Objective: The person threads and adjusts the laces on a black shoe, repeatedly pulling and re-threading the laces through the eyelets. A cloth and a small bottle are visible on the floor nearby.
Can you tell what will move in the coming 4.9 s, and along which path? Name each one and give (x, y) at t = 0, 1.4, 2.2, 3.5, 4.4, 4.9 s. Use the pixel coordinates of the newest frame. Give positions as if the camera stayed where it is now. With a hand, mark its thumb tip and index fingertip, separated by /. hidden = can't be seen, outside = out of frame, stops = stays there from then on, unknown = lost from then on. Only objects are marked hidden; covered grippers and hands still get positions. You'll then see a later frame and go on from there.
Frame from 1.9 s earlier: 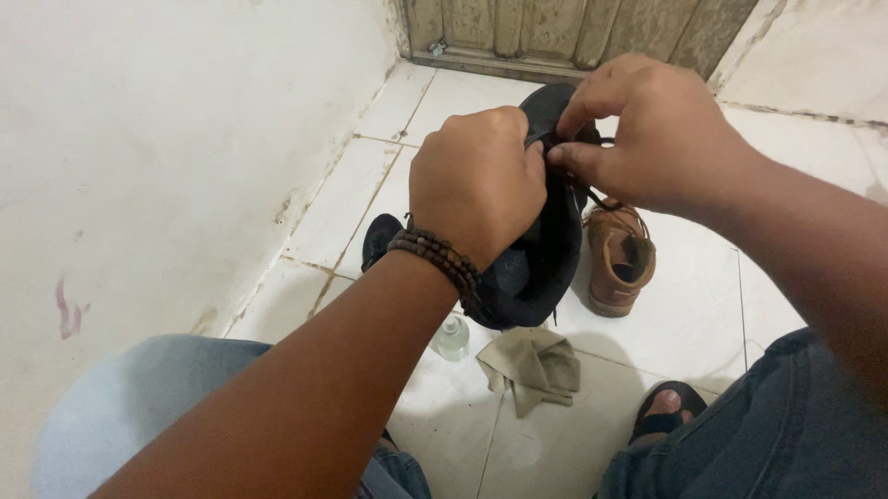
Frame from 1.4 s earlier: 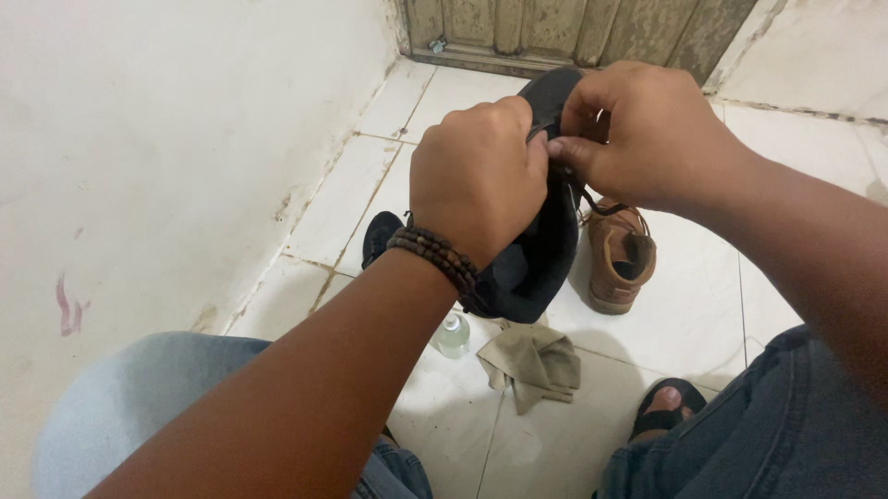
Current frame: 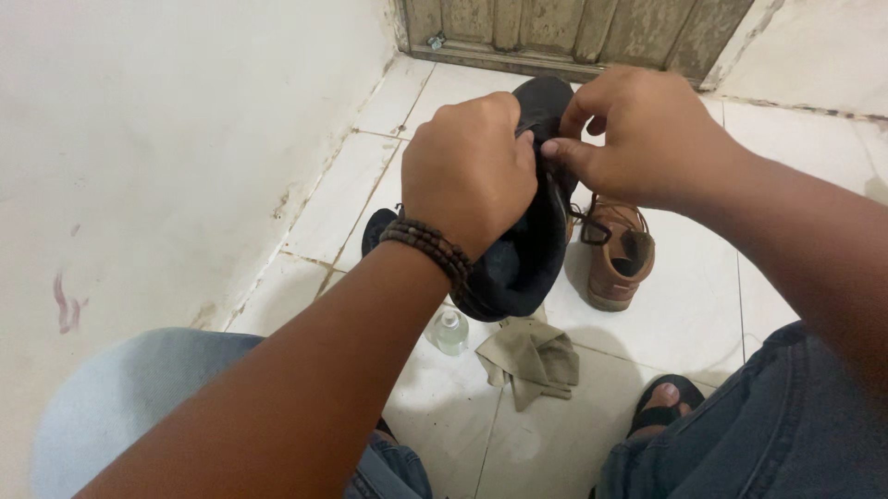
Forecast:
black lace-up shoe: (530, 208) (524, 199) (511, 133) (535, 162) (552, 181) (545, 185)
left hand: (527, 139)/(504, 150) (515, 141)/(488, 151) (480, 101)/(464, 122) (512, 127)/(490, 124) (530, 168)/(525, 134) (537, 110)/(520, 133)
right hand: (554, 155)/(575, 138) (579, 92)/(591, 120) (581, 115)/(595, 114) (539, 181)/(568, 126) (572, 158)/(564, 141) (558, 135)/(553, 126)

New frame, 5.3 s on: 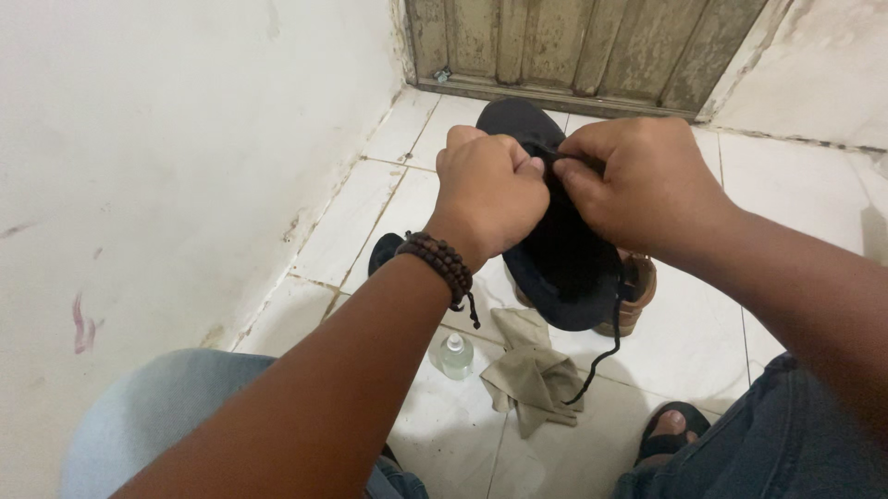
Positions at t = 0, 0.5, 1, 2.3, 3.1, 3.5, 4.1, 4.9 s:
black lace-up shoe: (552, 219) (549, 223) (565, 221) (559, 227) (572, 220) (559, 215) (547, 238) (565, 224)
left hand: (539, 169)/(525, 188) (537, 175)/(533, 185) (541, 168)/(535, 201) (538, 181)/(524, 183) (531, 117)/(526, 121) (498, 124)/(495, 107) (525, 181)/(520, 187) (515, 102)/(503, 107)
right hand: (561, 170)/(562, 157) (552, 174)/(551, 163) (565, 172)/(576, 168) (553, 177)/(569, 181) (580, 157)/(597, 160) (566, 171)/(581, 177) (546, 185)/(565, 192) (585, 170)/(597, 175)

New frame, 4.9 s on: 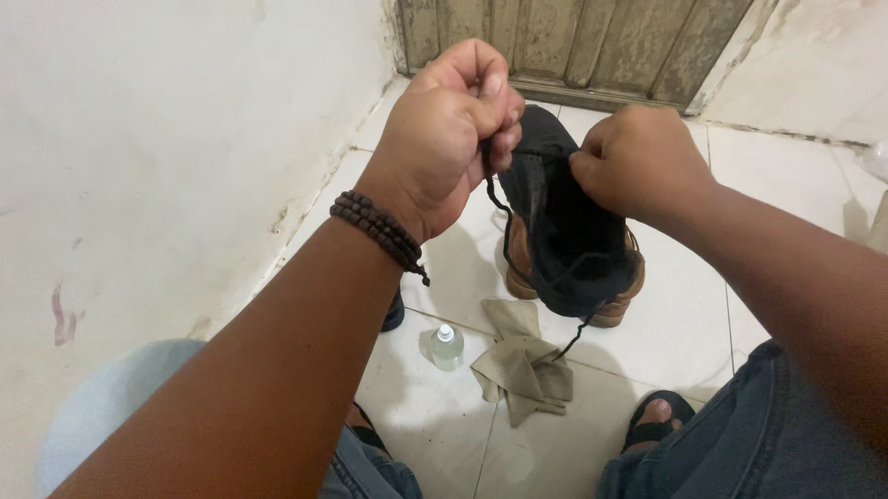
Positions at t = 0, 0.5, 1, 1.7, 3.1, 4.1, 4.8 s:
black lace-up shoe: (559, 215) (545, 223) (548, 230) (561, 203) (541, 215) (515, 221) (506, 227)
left hand: (508, 89)/(496, 94) (531, 185)/(511, 176) (529, 182)/(537, 190) (499, 124)/(505, 125) (396, 19)/(419, 44) (523, 219)/(477, 184) (481, 199)/(474, 182)
right hand: (580, 160)/(591, 165) (550, 175)/(569, 179) (549, 181)/(564, 181) (585, 159)/(601, 165) (565, 186)/(574, 185) (541, 178)/(540, 185) (525, 236)/(535, 199)

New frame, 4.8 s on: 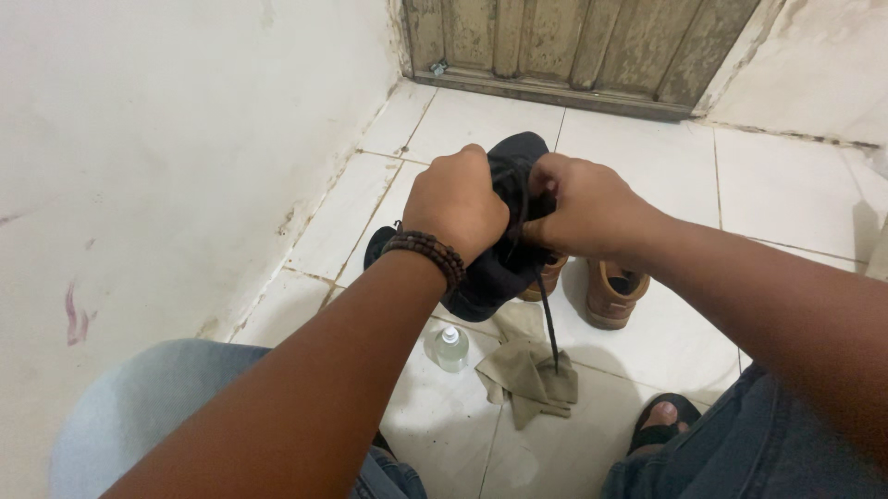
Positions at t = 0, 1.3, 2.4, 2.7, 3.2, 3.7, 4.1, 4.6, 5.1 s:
black lace-up shoe: (508, 229) (521, 249) (533, 229) (513, 183) (494, 160) (498, 187) (484, 188) (533, 194) (538, 201)
left hand: (483, 200)/(476, 183) (502, 214)/(507, 185) (485, 199)/(482, 151) (463, 164)/(458, 117) (452, 142)/(439, 101) (493, 150)/(470, 113) (407, 107)/(392, 88) (462, 121)/(442, 124) (487, 146)/(467, 122)
right hand: (527, 238)/(537, 200) (640, 60)/(624, 77) (646, 75)/(615, 107) (659, 142)/(650, 134) (530, 186)/(549, 204) (539, 206)/(538, 225) (522, 217)/(530, 226) (567, 237)/(574, 237) (568, 256)/(570, 266)

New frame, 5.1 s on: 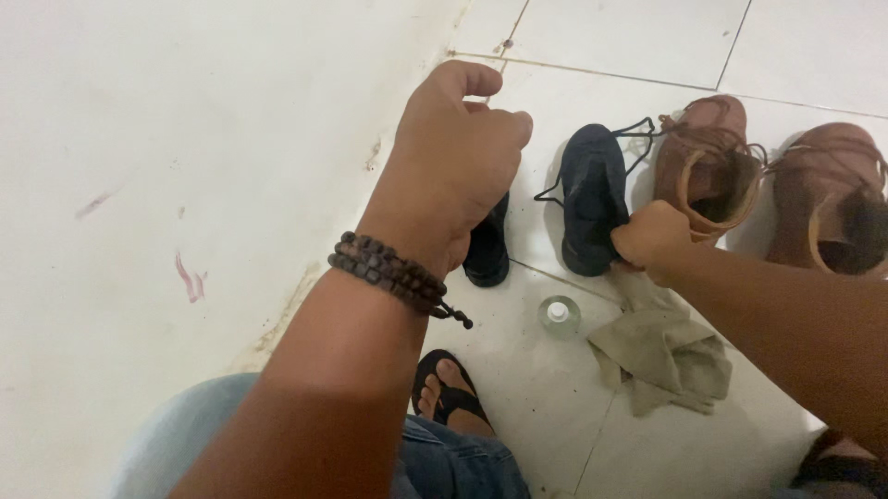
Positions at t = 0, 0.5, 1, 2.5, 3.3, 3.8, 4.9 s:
black lace-up shoe: (592, 198) (586, 195) (481, 319) (481, 319) (481, 319) (481, 319) hidden
black lace-up shoe: (487, 243) (487, 243) (487, 232) (474, 220) (608, 147) (591, 194) (580, 262)
left hand: (521, 125)/(494, 81) (526, 153)/(501, 114) (495, 242)/(491, 235) (484, 273)/(469, 263) (619, 242)/(597, 232) (584, 219)/(515, 214) (533, 242)/(505, 204)
right hand: (621, 236)/(622, 248) (622, 228)/(622, 242) (604, 247)/(602, 265) (517, 228)/(529, 235) (678, 177)/(705, 162) (664, 204)/(687, 197) (636, 211)/(614, 195)

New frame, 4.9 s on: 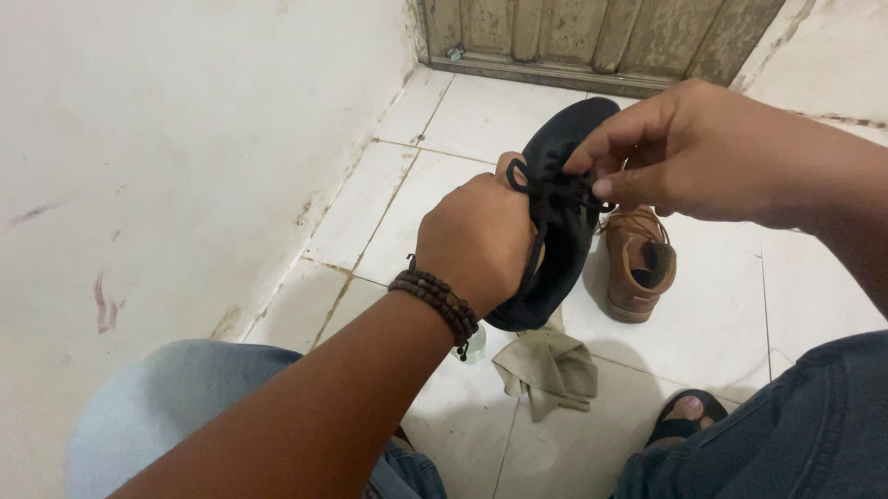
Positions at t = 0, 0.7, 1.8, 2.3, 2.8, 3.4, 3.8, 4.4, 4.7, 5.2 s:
black lace-up shoe: (558, 215) (561, 212) (546, 198) (546, 208) (535, 191) (542, 224) (548, 211) (562, 195) (568, 205) (593, 172)
left hand: (524, 215)/(502, 190) (522, 212)/(512, 181) (499, 199)/(501, 162) (514, 206)/(502, 176) (496, 195)/(485, 165) (501, 219)/(497, 179) (518, 219)/(504, 170) (570, 205)/(561, 151) (584, 181)/(576, 168) (381, 132)/(387, 142)
right hand: (594, 185)/(579, 180) (593, 193)/(578, 185) (713, 71)/(723, 39) (569, 220)/(564, 207) (641, 161)/(629, 177) (668, 98)/(699, 74) (570, 229)/(611, 195) (594, 202)/(604, 157) (606, 192)/(607, 150) (645, 165)/(647, 126)

